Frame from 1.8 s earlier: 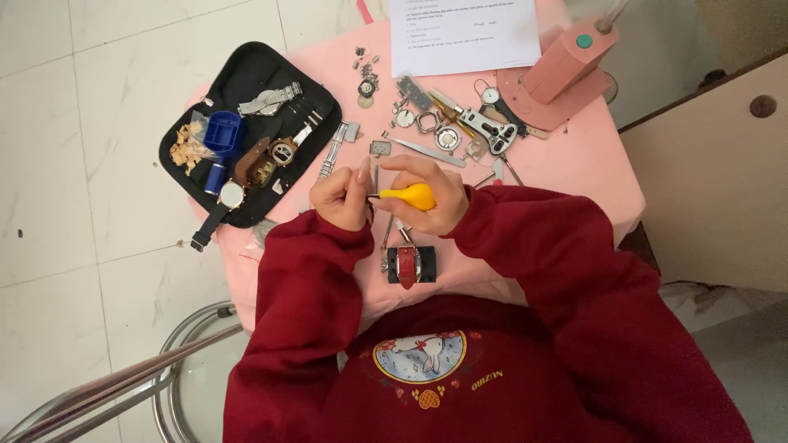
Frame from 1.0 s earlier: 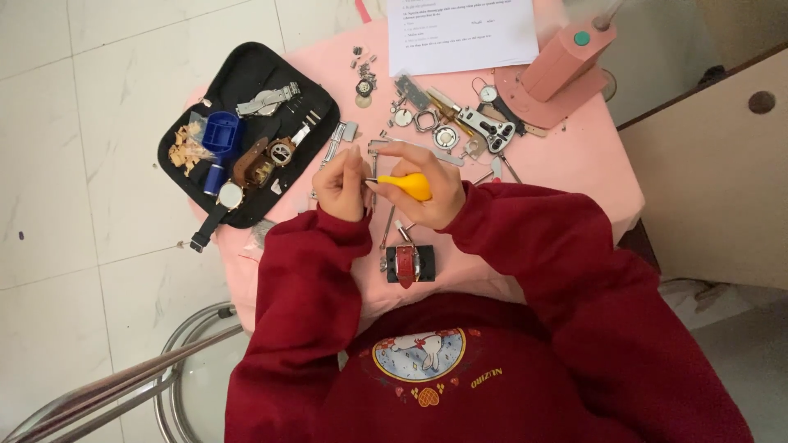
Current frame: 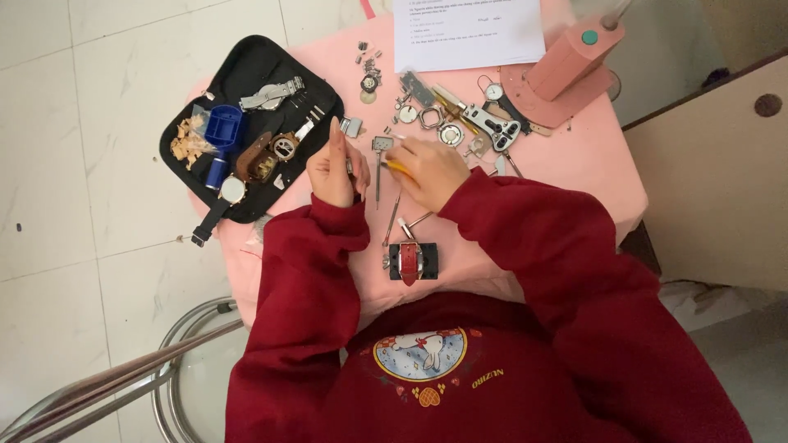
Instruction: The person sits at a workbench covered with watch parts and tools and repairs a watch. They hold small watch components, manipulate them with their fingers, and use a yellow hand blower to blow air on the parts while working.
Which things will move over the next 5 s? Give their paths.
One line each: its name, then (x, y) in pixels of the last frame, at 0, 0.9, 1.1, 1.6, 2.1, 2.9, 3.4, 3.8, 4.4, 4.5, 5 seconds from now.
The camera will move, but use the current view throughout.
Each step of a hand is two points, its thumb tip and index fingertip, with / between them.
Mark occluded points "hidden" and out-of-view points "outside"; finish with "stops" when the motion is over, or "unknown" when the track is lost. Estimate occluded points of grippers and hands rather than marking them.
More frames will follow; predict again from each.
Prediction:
yellow bulb-shaped hand tool: (398, 167) (412, 185) stops
small metal watch component: (350, 169) (365, 172) (368, 171) (367, 166) (380, 150) (379, 150) (383, 146) stops
left hand: (321, 126)/(355, 178) (363, 136)/(372, 165) (360, 135)/(375, 167) (362, 134)/(372, 161) (372, 141)/(379, 145) (371, 145)/(380, 137) (379, 153)/(383, 141) (382, 156)/(385, 144) (386, 155)/(389, 146) (385, 154)/(388, 145) (382, 153)/(382, 144)
right hand: (394, 171)/(390, 154) (363, 180)/(366, 148) (363, 170)/(365, 150) (364, 168)/(367, 152) (377, 148)/(377, 135) (379, 146)/(378, 130) (381, 148)/(380, 138) (381, 149)/(382, 138) (387, 137)/(383, 135) (388, 134)/(382, 134) (381, 144)/(382, 131)

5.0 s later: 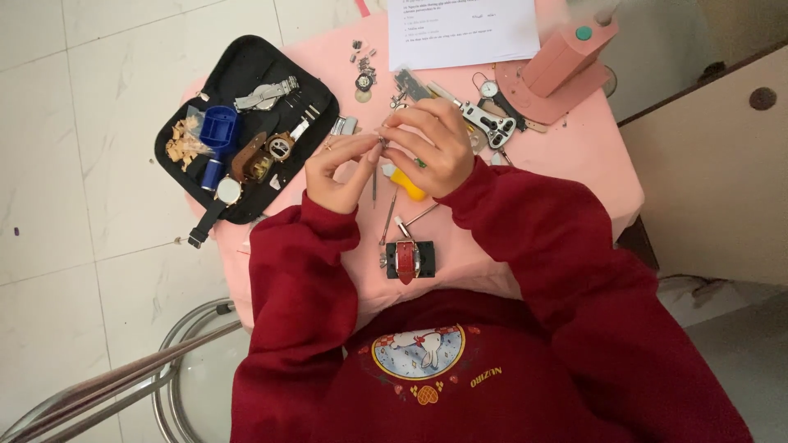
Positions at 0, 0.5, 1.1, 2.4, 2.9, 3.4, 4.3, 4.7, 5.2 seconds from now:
small metal watch component: (383, 143) (384, 144) (382, 145) (388, 161) stops
left hand: (379, 151)/(379, 142) (381, 152)/(383, 146) (378, 153)/(379, 146) (385, 170)/(389, 159) (381, 177)/(389, 166) (376, 175)/(385, 166) stops
right hand: (378, 142)/(379, 130) (381, 143)/(378, 135) (377, 148)/(379, 137) (387, 156)/(385, 149) (387, 161)/(386, 156) (382, 163)/(385, 157) (382, 173)/(383, 156) stops

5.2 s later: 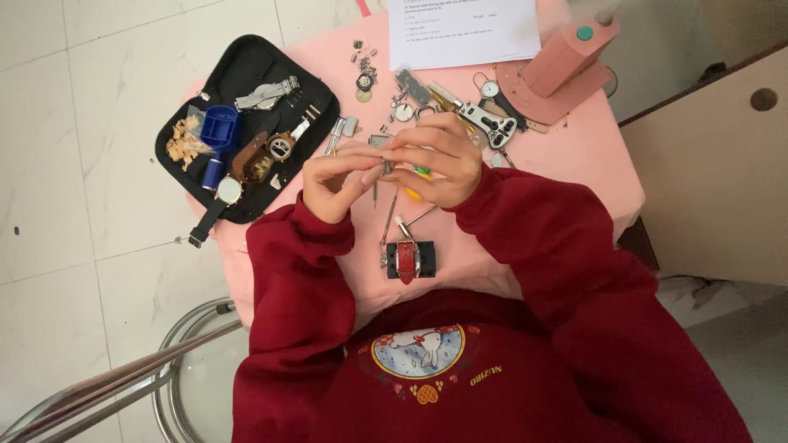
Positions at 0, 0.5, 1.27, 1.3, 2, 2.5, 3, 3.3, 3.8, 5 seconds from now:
small metal watch component: (387, 166) (381, 161) (383, 151) (383, 151) (383, 147) (384, 148) (386, 122) (383, 128) (372, 138) (377, 138)
left hand: (373, 176)/(382, 166) (374, 172)/(378, 162) (381, 160)/(382, 154) (381, 159)/(382, 154) (380, 157)/(384, 149) (379, 154)/(383, 147) (379, 131)/(385, 123) (375, 132)/(382, 128) (366, 146)/(372, 140) (383, 151)/(381, 128)
right hand: (380, 171)/(384, 155) (379, 164)/(379, 151) (380, 148)/(380, 142) (381, 146)/(381, 141) (380, 148)/(383, 139) (381, 147)/(382, 139) (390, 125)/(385, 113) (388, 127)/(378, 113) (377, 135)/(372, 134) (379, 127)/(380, 149)

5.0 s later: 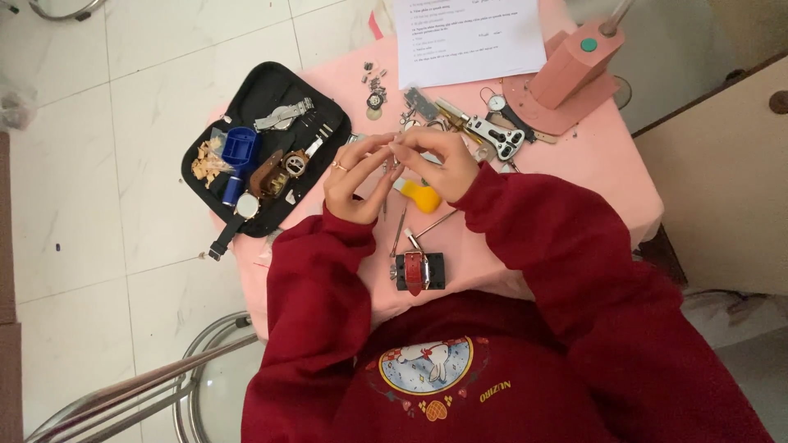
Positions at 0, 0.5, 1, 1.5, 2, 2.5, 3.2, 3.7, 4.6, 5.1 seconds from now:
small metal watch component: (394, 158) (394, 160) (394, 168) (396, 169) (395, 172) (397, 176) (399, 172) (402, 168) stops
left hand: (399, 169)/(397, 148) (397, 170)/(393, 152) (402, 170)/(399, 153) (403, 171)/(402, 159) (405, 171)/(402, 159) (409, 177)/(404, 163) (407, 173)/(403, 159) (407, 173)/(402, 157) stops
right hand: (395, 146)/(397, 168) (397, 150)/(390, 167) (400, 159)/(394, 161) (400, 161)/(398, 161) (399, 165)/(390, 170) (400, 169)/(388, 159) (400, 165)/(399, 175) (399, 156)/(392, 167) stops

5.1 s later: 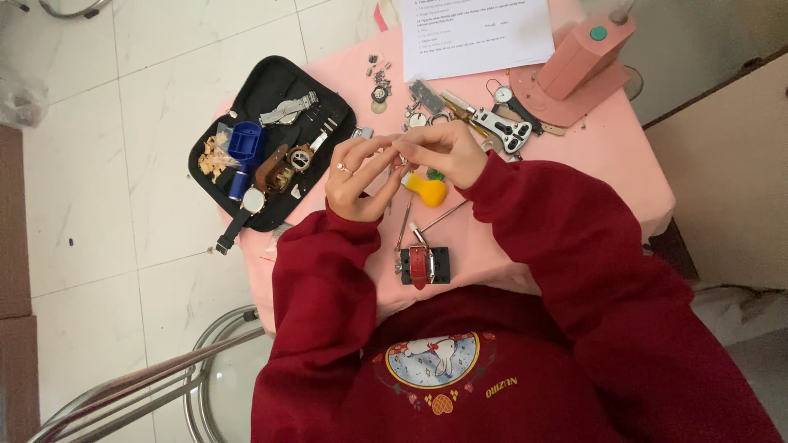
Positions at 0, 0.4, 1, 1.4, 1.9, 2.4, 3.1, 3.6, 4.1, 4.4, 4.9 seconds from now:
small metal watch component: (403, 160) (401, 156) (398, 157) (398, 153) (396, 153) (395, 152) (393, 152) (391, 149) (371, 145) (381, 153) (372, 168)
left hand: (406, 162)/(401, 148) (401, 161)/(399, 145) (404, 166)/(398, 148) (402, 164)/(398, 148) (395, 159)/(399, 137) (396, 162)/(399, 138) (389, 162)/(397, 139) (386, 155)/(393, 145) (365, 146)/(358, 147) (378, 153)/(371, 154) (366, 160)/(362, 164)
right hand: (404, 146)/(394, 155) (404, 144)/(397, 159) (406, 145)/(399, 160) (406, 148)/(398, 158) (410, 149)/(400, 152) (408, 151)/(398, 154) (408, 152)/(397, 153) (404, 156)/(392, 157) (401, 230)/(388, 224) (408, 237)/(396, 233) (409, 237)/(396, 235)

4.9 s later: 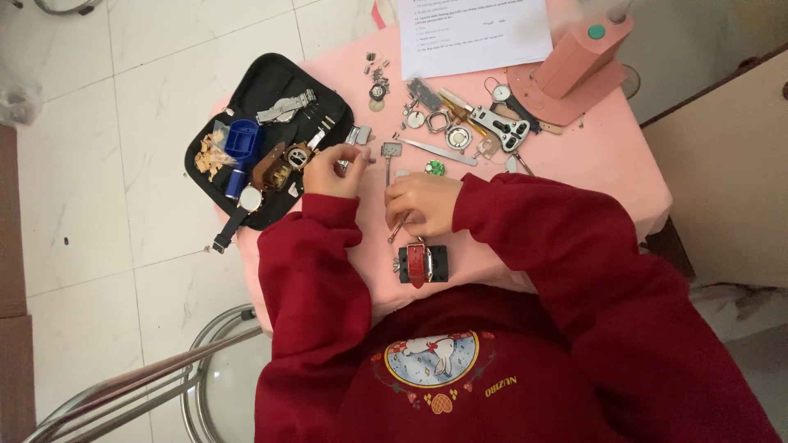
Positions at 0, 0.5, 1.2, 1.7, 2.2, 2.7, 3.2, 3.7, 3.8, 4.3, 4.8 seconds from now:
small metal watch component: (371, 160) (371, 164) (384, 167) (394, 166) (396, 169) (383, 151) (392, 154) (393, 152) (394, 153) (394, 164) (397, 170)
slim grey metal pick tool: (388, 174) (395, 172) (403, 169) (406, 166) (406, 162) hidden hidden hidden hidden hidden hidden
left hand: (365, 152)/(361, 156) (364, 159)/(363, 168) (382, 167)/(378, 173) (386, 171)/(385, 174) (387, 172)/(386, 175) (379, 148)/(377, 152) (390, 152)/(387, 152) (388, 151)/(384, 149) (389, 153)/(383, 150) (381, 160)/(382, 156) (385, 169)/(386, 166)
right hand: (408, 230)/(395, 228) (384, 205)/(393, 191) (413, 192)/(403, 174) (409, 178)/(400, 158) (406, 171)/(401, 155) (404, 135)/(397, 106) (395, 161)/(395, 144) (399, 155)/(399, 150) (399, 156)/(399, 151) (394, 162)/(396, 153) (394, 170)/(396, 162)

